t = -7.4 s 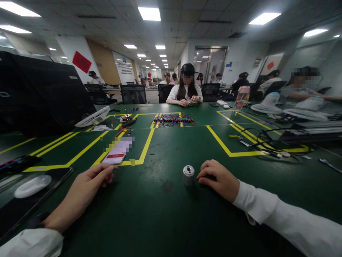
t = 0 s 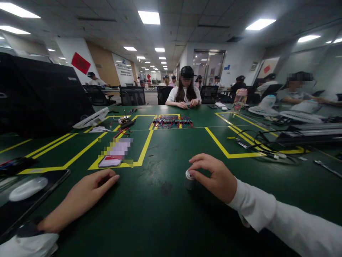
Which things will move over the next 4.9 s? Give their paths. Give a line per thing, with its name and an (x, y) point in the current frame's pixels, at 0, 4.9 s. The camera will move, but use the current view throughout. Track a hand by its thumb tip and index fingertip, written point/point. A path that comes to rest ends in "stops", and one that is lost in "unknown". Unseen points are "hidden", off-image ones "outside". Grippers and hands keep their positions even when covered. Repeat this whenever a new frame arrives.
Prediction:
right hand: (192, 171)/(190, 171) (274, 163)/(273, 167)

